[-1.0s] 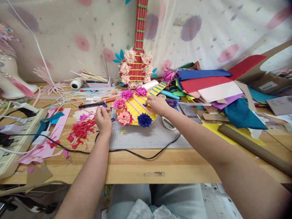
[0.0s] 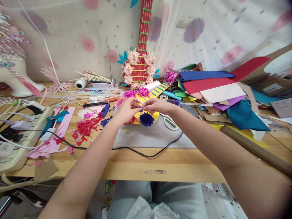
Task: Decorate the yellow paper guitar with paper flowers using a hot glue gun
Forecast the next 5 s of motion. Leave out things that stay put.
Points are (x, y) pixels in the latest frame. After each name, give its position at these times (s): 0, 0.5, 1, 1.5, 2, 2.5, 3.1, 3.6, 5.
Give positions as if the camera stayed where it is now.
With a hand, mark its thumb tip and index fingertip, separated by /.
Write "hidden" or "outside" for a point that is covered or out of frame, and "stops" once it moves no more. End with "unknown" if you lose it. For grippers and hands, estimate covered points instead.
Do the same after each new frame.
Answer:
yellow paper guitar with flowers: (143, 102) (143, 106) (141, 107) (139, 112) (137, 107) (139, 123) (136, 111) (137, 111) (140, 111)
small dark blue paper petal: (142, 108) (126, 105) (112, 105) (111, 101) (114, 104) (101, 89) hidden hidden (136, 103)
left hand: (141, 110)/(140, 104) (126, 105)/(121, 102) (113, 104)/(105, 100) (109, 100)/(102, 96) (115, 104)/(108, 97) (99, 89)/(91, 84) (122, 106)/(117, 102) (116, 107)/(110, 102) (141, 103)/(136, 98)
right hand: (143, 110)/(142, 110) (157, 109)/(158, 107) (152, 113)/(151, 111) (151, 117)/(149, 111) (152, 102)/(148, 98) (150, 106)/(145, 103) (142, 90)/(141, 94) (161, 109)/(162, 112) (166, 105)/(163, 107)

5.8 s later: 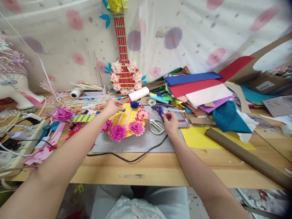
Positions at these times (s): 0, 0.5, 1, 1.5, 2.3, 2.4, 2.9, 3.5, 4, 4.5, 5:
right hand: (163, 114)/(165, 116) (159, 116)/(164, 114) (159, 116)/(162, 114) (160, 116)/(163, 115) (163, 121)/(169, 116) (162, 121)/(166, 119) (126, 107)/(125, 103) (126, 108)/(124, 103) (127, 108)/(125, 103) (127, 108)/(126, 103) (130, 106)/(130, 102)

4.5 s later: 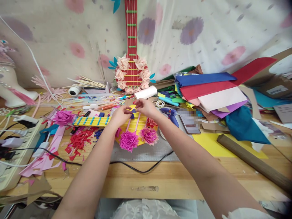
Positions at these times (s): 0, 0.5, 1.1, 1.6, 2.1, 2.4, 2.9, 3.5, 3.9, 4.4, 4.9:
blue hot glue gun: (170, 113) (170, 113) (170, 114) (172, 105) (157, 108) (155, 108) (155, 108) (155, 108) (155, 109) (156, 108) (158, 107)
left hand: (130, 116)/(131, 110) (134, 112)/(132, 108) (136, 113)/(133, 109) (137, 113)/(136, 114) stops
right hand: (136, 111)/(135, 106) (140, 110)/(139, 105) (175, 122)/(180, 119) (167, 111)/(169, 111) (153, 115)/(154, 114) (152, 115)/(154, 113) (152, 114)/(153, 111) (153, 116)/(152, 112) (152, 116)/(152, 112) (153, 115)/(153, 112) (155, 113)/(159, 115)

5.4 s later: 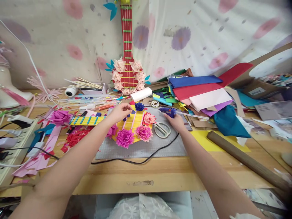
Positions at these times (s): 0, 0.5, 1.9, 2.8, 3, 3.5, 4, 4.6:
small dark blue paper petal: (133, 112) (136, 112) (144, 106) (140, 105) stops
left hand: (133, 112)/(132, 110) (136, 112)/(137, 102) (143, 110)/(143, 99) (139, 107)/(144, 100) (143, 109)/(146, 103) (141, 107)/(144, 107) (141, 107)/(143, 106) (141, 107)/(141, 107)
right hand: (164, 114)/(168, 118) (167, 122)/(174, 123) (147, 110)/(148, 104) (149, 108)/(150, 102) (151, 108)/(153, 102) (149, 108)/(151, 103) (146, 109)/(147, 106) (146, 110)/(144, 107)

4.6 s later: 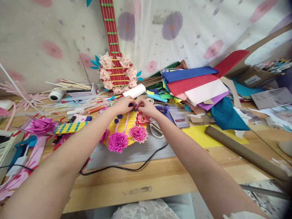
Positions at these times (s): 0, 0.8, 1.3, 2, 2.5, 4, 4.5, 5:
yellow paper guitar with flowers: (124, 123) (124, 123) (125, 124) (121, 124) (116, 135) stops
blue hot glue gun: (165, 111) (165, 111) (165, 111) (165, 111) (165, 111) (164, 112) (167, 104) (137, 109)
left hand: (134, 108)/(135, 107) (134, 111)/(135, 104) (133, 110)/(136, 103) (115, 105)/(117, 100) (118, 119)/(118, 117) (114, 118)/(112, 121) (114, 117)/(112, 120) (117, 118)/(116, 122)
right hand: (139, 110)/(137, 106) (138, 110)/(136, 105) (139, 110)/(137, 105) (141, 107)/(141, 103) (138, 108)/(141, 108) (163, 118)/(169, 120) (161, 107)/(162, 110) (133, 115)/(136, 112)

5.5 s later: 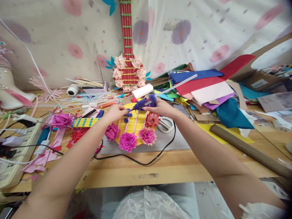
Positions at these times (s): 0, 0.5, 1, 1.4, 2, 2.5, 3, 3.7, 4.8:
blue hot glue gun: (146, 103) (147, 103) (147, 102) (159, 95) (165, 106) stops
small dark blue paper petal: (129, 113) (129, 113) (129, 114) (130, 113) (128, 114) (129, 114) (130, 114) (129, 113) (132, 107)
left hand: (128, 111)/(127, 115) (128, 112)/(127, 115) (129, 112)/(129, 116) (130, 112)/(131, 115) (128, 109)/(129, 109) (129, 117)/(127, 112) (127, 115)/(127, 110) (126, 114)/(126, 108) (131, 106)/(126, 104)
right hand: (143, 109)/(145, 106) (144, 109)/(145, 105) (144, 108)/(145, 106) (154, 99)/(158, 105) (161, 108)/(164, 110) (167, 121)/(174, 120) (134, 113)/(130, 112) (132, 110)/(128, 108) (139, 107)/(138, 98)

